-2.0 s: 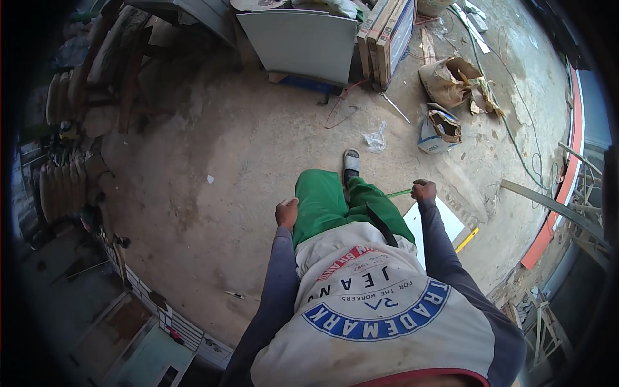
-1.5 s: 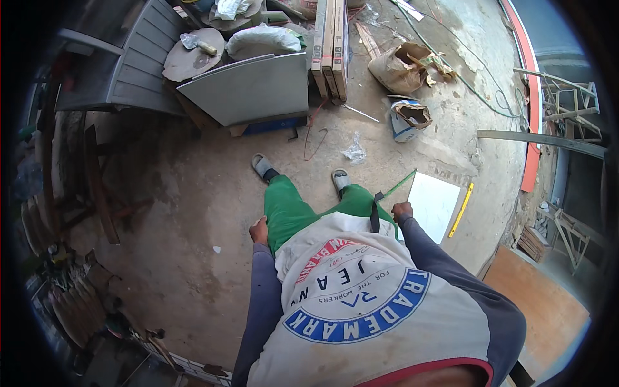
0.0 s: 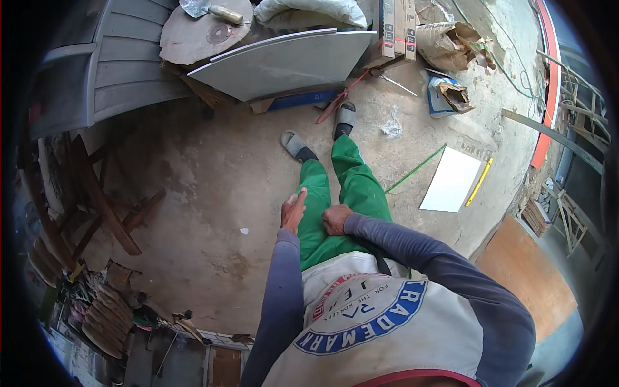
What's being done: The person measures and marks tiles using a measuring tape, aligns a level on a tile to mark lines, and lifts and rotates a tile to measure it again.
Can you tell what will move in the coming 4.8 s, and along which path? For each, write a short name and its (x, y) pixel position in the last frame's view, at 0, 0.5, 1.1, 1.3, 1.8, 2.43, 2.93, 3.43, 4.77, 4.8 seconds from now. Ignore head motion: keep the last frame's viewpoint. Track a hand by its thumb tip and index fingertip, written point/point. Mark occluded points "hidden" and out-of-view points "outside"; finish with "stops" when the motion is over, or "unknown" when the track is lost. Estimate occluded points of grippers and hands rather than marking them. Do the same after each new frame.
clear plastic wrap: hidden hidden hidden hidden (281, 158) (369, 218) (373, 208) (379, 198) (330, 115) (328, 105)
left hand: (305, 190)/(298, 195) (286, 176)/(286, 177) (247, 69)/(244, 73) (235, 72)/(235, 75) (324, 200)/(317, 195) (384, 241)/(381, 233) (381, 227)/(380, 224) (391, 226)/(387, 227) (340, 97)/(337, 95) (339, 87)/(335, 85)
right hand: (326, 223)/(330, 222) (366, 194)/(369, 199) (367, 290)/(370, 296) (350, 291)/(353, 297) (354, 277)/(356, 283) (387, 229)/(382, 231) (397, 221)/(391, 222) (396, 223)/(394, 216) (361, 231)/(360, 236) (353, 241)/(353, 246)

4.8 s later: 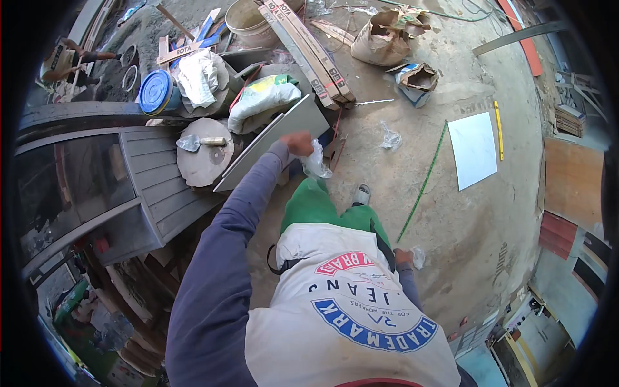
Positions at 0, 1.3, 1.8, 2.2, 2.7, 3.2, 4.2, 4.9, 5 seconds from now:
large white marble-look tile with grey ribbed back: (273, 141) (283, 148) (293, 171) (317, 187) (323, 189) (324, 193) (310, 184) (319, 190) (316, 188)
clear plastic wrap: (315, 162) hidden (308, 112) stops
left hand: (307, 150)/(306, 149) (212, 187)/(215, 196) (232, 212)/(234, 213) (272, 241)/(273, 244) (276, 244)/(277, 248) (278, 244)/(278, 248) (288, 198)/(304, 201) (265, 223)/(269, 224) (267, 230)/(264, 239)
right hand: (397, 251)/(400, 255) (314, 106)/(323, 119) (327, 120)/(328, 128) (363, 161)/(368, 166) (364, 168)/(370, 174) (350, 189)/(355, 200) (304, 208)/(301, 204) (336, 202)/(333, 186) (341, 205)/(335, 189)

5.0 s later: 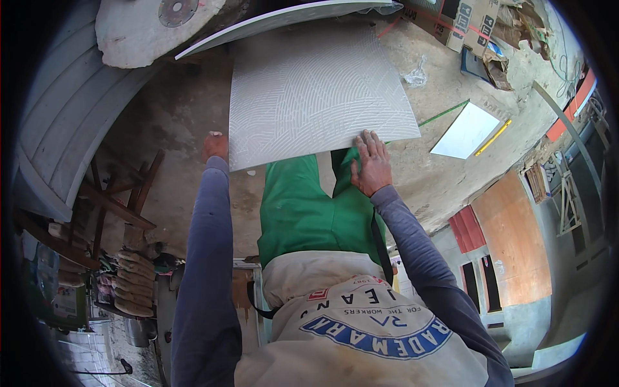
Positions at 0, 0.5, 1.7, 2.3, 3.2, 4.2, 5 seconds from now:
large white marble-look tile with grey ribbed back: (314, 95) (327, 95) (404, 124) (399, 112) (406, 112) (445, 195) (465, 226)
left hand: (222, 126)/(214, 134) (242, 133)/(237, 147) (418, 176)/(413, 195) (396, 140)/(391, 157) (359, 87)/(340, 95) (411, 178)/(386, 175) (458, 204)/(447, 202)
right hand: (357, 161)/(360, 136) (365, 146)/(364, 127) (434, 183)/(424, 183) (433, 177)/(431, 186) (434, 170)/(434, 178) (458, 224)/(452, 215) (465, 252)/(462, 247)

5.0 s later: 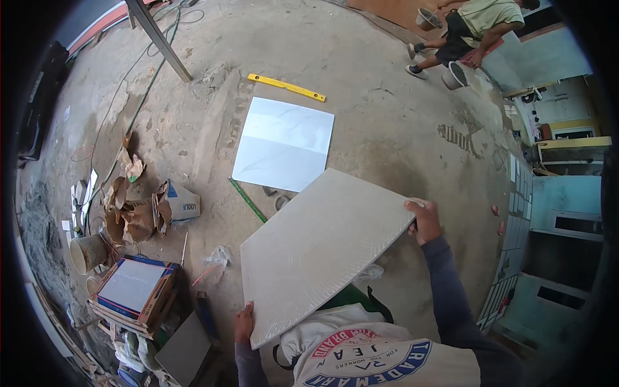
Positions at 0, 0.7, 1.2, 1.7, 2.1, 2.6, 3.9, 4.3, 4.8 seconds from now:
large white marble-look tile with grey ribbed back: (317, 247) (358, 145) (360, 133) (356, 143) (355, 143) (340, 143) (286, 139) (280, 144) (283, 144)
left hand: (250, 302)/(256, 312) (312, 221)/(315, 235) (340, 199)/(346, 208) (342, 205)/(349, 214) (343, 208)/(349, 216) (322, 206)/(330, 206) (240, 179)/(250, 184) (239, 180)/(240, 186) (241, 181)/(242, 187)
right hand: (408, 203)/(403, 204) (419, 92)/(417, 98) (382, 78)/(384, 82) (377, 83)/(378, 86) (372, 84)/(374, 87) (350, 79)/(352, 82) (269, 76)/(276, 81) (261, 85)/(266, 87) (260, 94)/(267, 92)

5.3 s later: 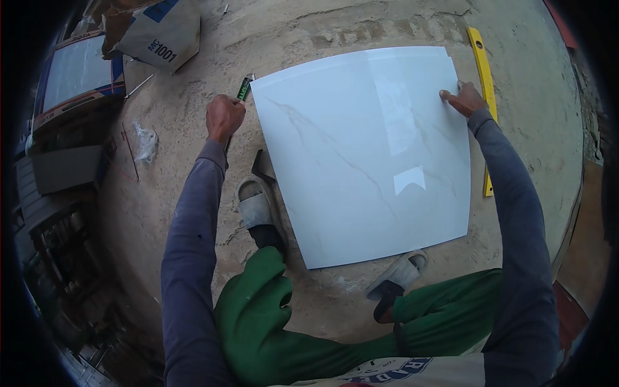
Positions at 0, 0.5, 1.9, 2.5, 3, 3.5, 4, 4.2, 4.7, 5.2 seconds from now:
large white marble-look tile with grey ribbed back: (360, 155) (363, 143) (370, 151) (372, 147) (374, 144) (365, 149) (371, 139) (366, 136) (367, 134) (366, 131)
left hand: (240, 104)/(237, 105) (241, 281)/(252, 289) (303, 261)/(300, 260) (307, 254)/(304, 253) (301, 266)/(298, 265) (309, 248)/(306, 248) (303, 220)/(298, 219) (302, 216)/(298, 215) stops
right hand: (443, 92)/(462, 87) (440, 99)/(459, 89) (459, 212)/(463, 219) (457, 212)/(464, 219) (449, 210)/(457, 217) (448, 209)/(459, 215) (452, 213)/(469, 216) (451, 215)/(470, 217) (443, 217)/(465, 218) (435, 214)/(458, 215)

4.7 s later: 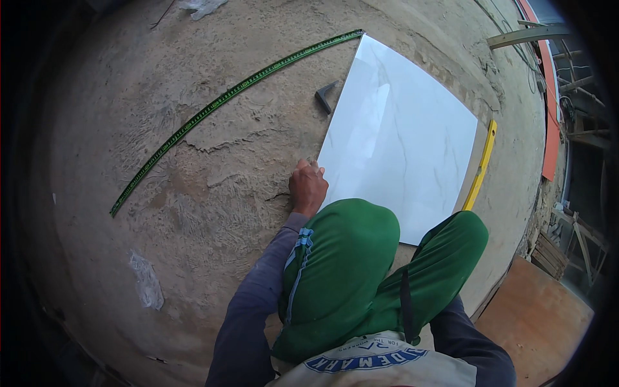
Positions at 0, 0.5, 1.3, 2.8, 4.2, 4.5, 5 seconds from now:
large white marble-look tile with grey ribbed back: (397, 137) (397, 135) (392, 155) stops
green measuring tape strip: (219, 103) (219, 103) (229, 91) (357, 139) (357, 139) (357, 139) (345, 142)
small black L-shaped piece: (325, 97) (325, 97) (325, 97) (334, 107) (262, 66) stops
left hand: (321, 170)/(315, 170) (314, 169)/(304, 174) (249, 90)/(242, 89) (350, 90)/(331, 89) (402, 148)/(403, 142) (432, 166)/(429, 150) (326, 124)/(321, 109)
right hand: (420, 233)/(431, 242) (414, 228)/(426, 239) (410, 233)/(423, 244) (437, 193)/(442, 187) (416, 189)/(413, 179) (431, 172)/(421, 173) (454, 192)/(451, 185)

